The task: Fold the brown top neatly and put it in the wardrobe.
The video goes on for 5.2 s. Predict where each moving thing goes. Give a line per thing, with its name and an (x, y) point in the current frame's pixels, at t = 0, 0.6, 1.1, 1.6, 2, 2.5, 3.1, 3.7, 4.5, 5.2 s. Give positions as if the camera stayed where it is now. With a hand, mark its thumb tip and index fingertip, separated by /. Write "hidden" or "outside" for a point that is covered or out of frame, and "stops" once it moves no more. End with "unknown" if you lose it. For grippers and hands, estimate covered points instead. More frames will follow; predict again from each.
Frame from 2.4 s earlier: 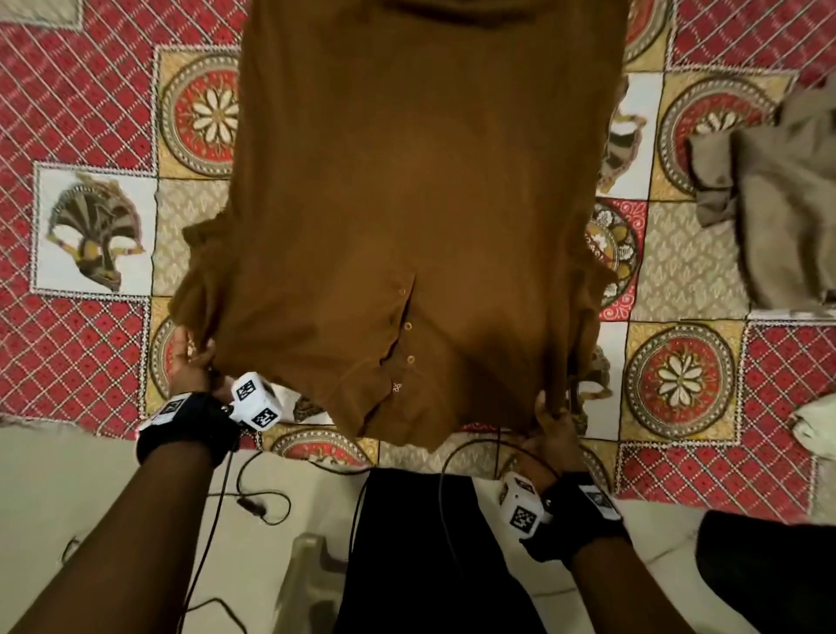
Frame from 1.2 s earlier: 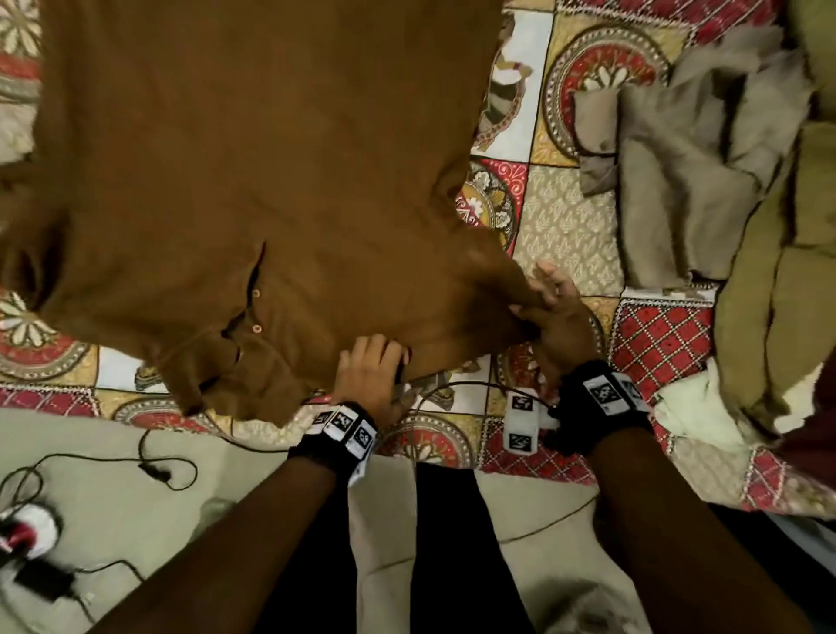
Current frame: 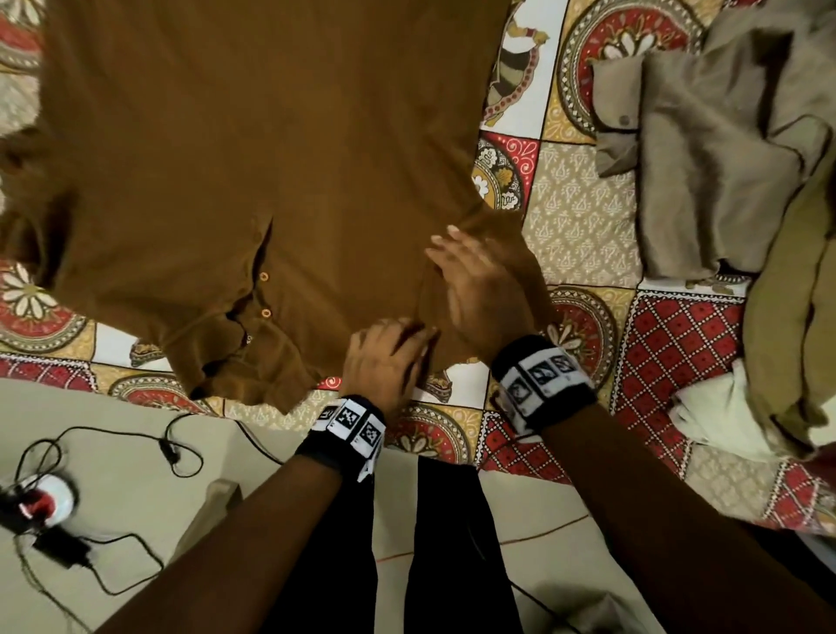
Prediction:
brown polo top: (268, 170) (283, 177) (280, 178) (269, 166) (260, 171) (250, 182) (258, 168) (245, 121) (158, 75) (68, 78)
left hand: (421, 351)/(426, 325) (253, 345)/(226, 334) (270, 351)/(254, 359) (254, 364)/(249, 370) (215, 384)/(205, 358) (206, 383)/(207, 377) (148, 286)/(135, 266) (81, 297)/(53, 273) (13, 251)/(17, 256) outside
right hand: (455, 276)/(433, 247) (450, 303)/(497, 246) (310, 344)/(313, 295) (286, 321)/(290, 274) (277, 324)/(283, 309) (254, 284)/(263, 296) (172, 246)/(158, 216) (162, 260)/(188, 165) (5, 176)/(15, 151) outside/(12, 156)

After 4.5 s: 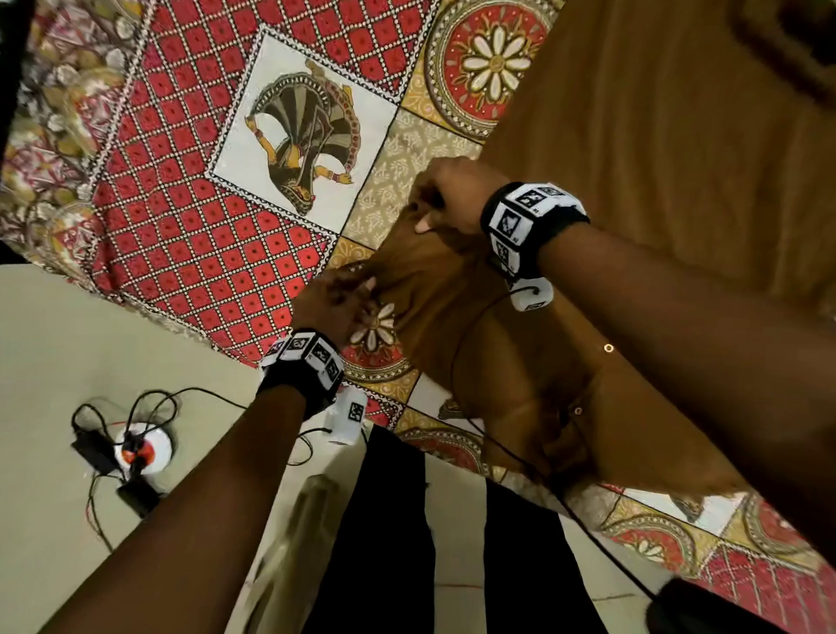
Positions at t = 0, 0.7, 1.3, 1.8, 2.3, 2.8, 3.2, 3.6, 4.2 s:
brown polo top: (647, 216) (618, 218) (637, 234) (655, 230) (664, 251) (753, 263) (736, 260) (688, 237) (661, 222)
left hand: (372, 283)/(363, 285) (381, 272)/(386, 260) (425, 326)/(370, 250) (506, 331)/(516, 319) (737, 414)/(735, 414) (743, 414)/(793, 390) (774, 356)/(787, 321) (751, 303)/(747, 265) outside
right hand: (417, 227)/(418, 200) (450, 222)/(443, 218) (437, 284)/(461, 167) (608, 295)/(608, 291) (728, 450)/(757, 427) (727, 484)/(786, 445) outside outside outside

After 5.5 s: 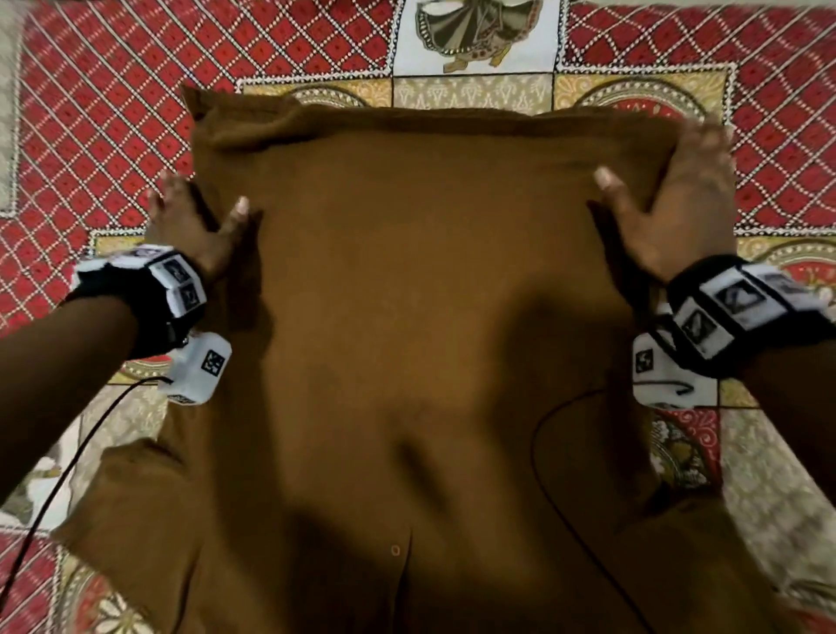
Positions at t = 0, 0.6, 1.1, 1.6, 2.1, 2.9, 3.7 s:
brown polo top: (418, 359) (412, 366) (405, 373) (405, 382) (398, 404) (414, 479) (410, 504)
left hand: (245, 201)/(173, 174) (284, 190)/(209, 120) (346, 412)/(313, 341) (264, 379)/(222, 313) (291, 442)/(250, 380) outside/(235, 586) outside
right hand: (606, 172)/(701, 122) (511, 350)/(587, 264) (482, 445)/(530, 381) (486, 407)/(534, 345) (500, 508)/(572, 445) outside/(484, 611) outside

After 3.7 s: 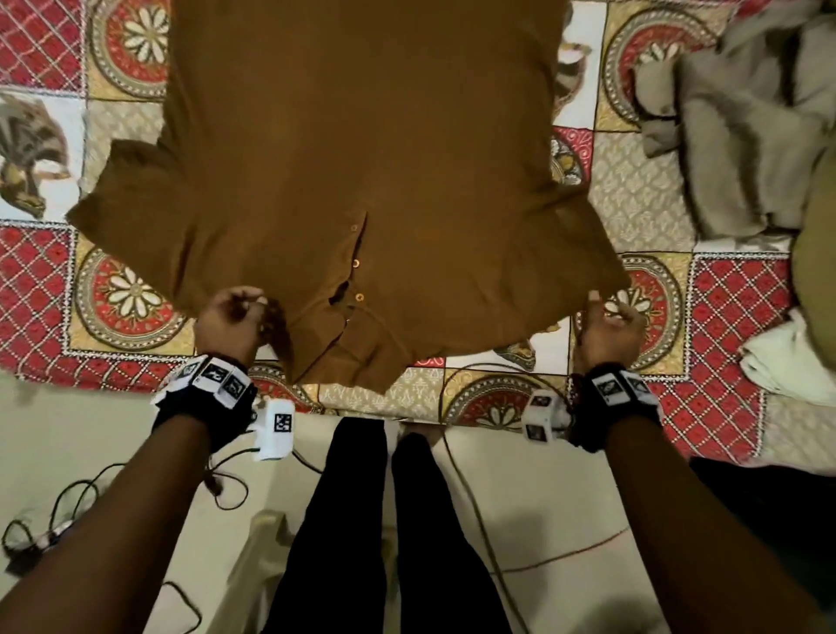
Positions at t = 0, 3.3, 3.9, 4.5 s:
brown polo top: (366, 163) (228, 85) (190, 83) (222, 100)
left hand: (256, 306)/(262, 300) (91, 221)/(80, 221) (48, 219)/(38, 222) (182, 232)/(103, 205)
right hand: (594, 290)/(613, 305) outside outside (246, 103)/(270, 32)

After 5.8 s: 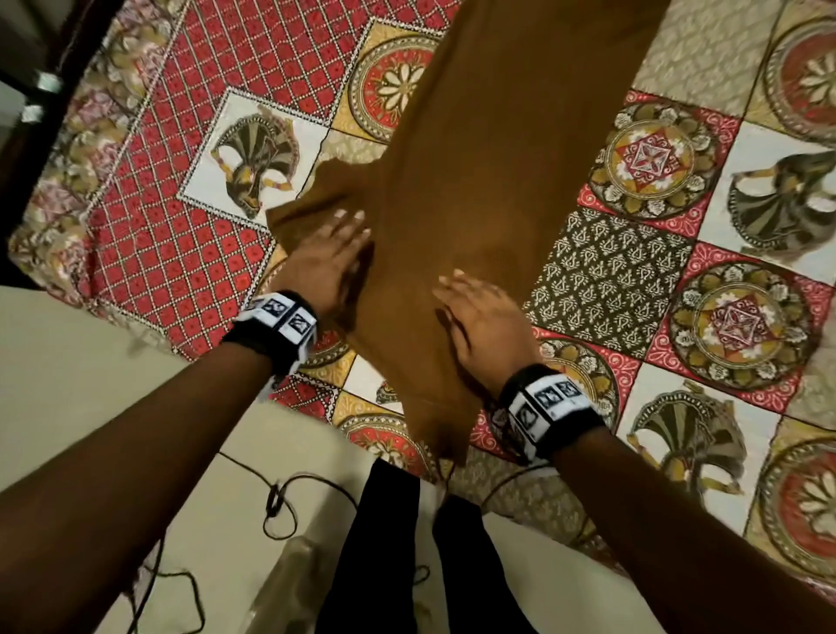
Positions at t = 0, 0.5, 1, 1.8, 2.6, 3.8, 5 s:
brown polo top: (477, 203) (475, 189) (485, 176) (488, 155) (493, 169) (504, 183) (475, 220)
left hand: (354, 264)/(364, 230) (363, 261)/(322, 181) (441, 178)/(444, 132) (441, 175)/(424, 119) (353, 360)/(337, 349) (415, 267)/(416, 243) (340, 313)/(387, 288)
right hand: (452, 317)/(439, 289) (423, 317)/(473, 257) (460, 192)/(478, 147) (576, 60)/(625, 14) (489, 396)/(468, 359) (496, 308)/(478, 282) (465, 379)/(439, 350)

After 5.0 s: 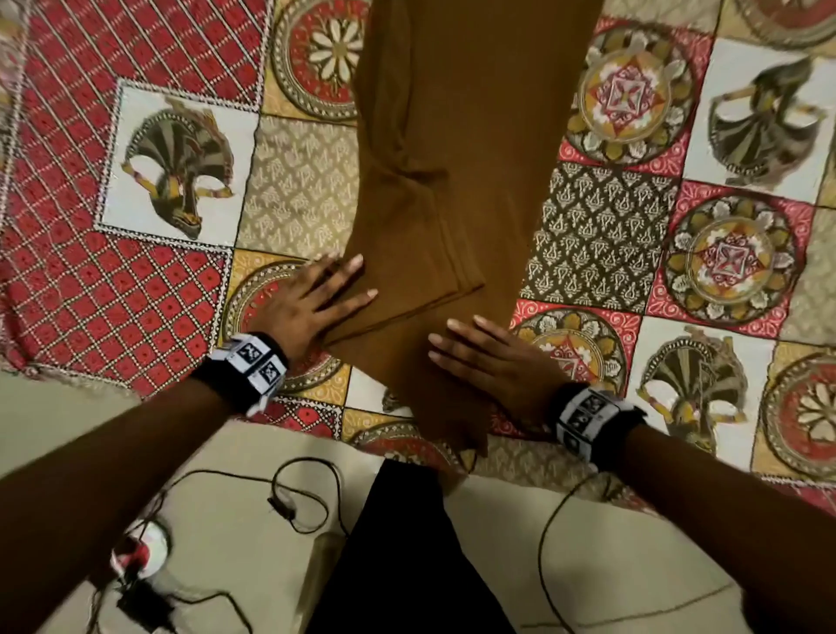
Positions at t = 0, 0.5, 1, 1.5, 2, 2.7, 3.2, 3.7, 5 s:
brown polo top: (451, 196) (460, 270) (480, 212) (482, 132) (478, 134) (472, 169) (472, 238) (463, 244) (461, 251)
left hand: (322, 322)/(368, 289) (329, 438)/(389, 437) (358, 321)/(392, 295) (433, 58)/(430, 12) (412, 196)/(387, 133) (373, 265)/(357, 275) (412, 276)/(412, 235) (454, 218)/(430, 152) (335, 366)/(390, 344)
right hand: (472, 370)/(439, 346) (503, 505)/(456, 480) (571, 379)/(546, 358) (575, 39)/(610, 13) (496, 249)/(551, 202) (529, 296)/(524, 319) (493, 317)/(506, 293) (483, 226)/(533, 179) (536, 374)/(515, 347)

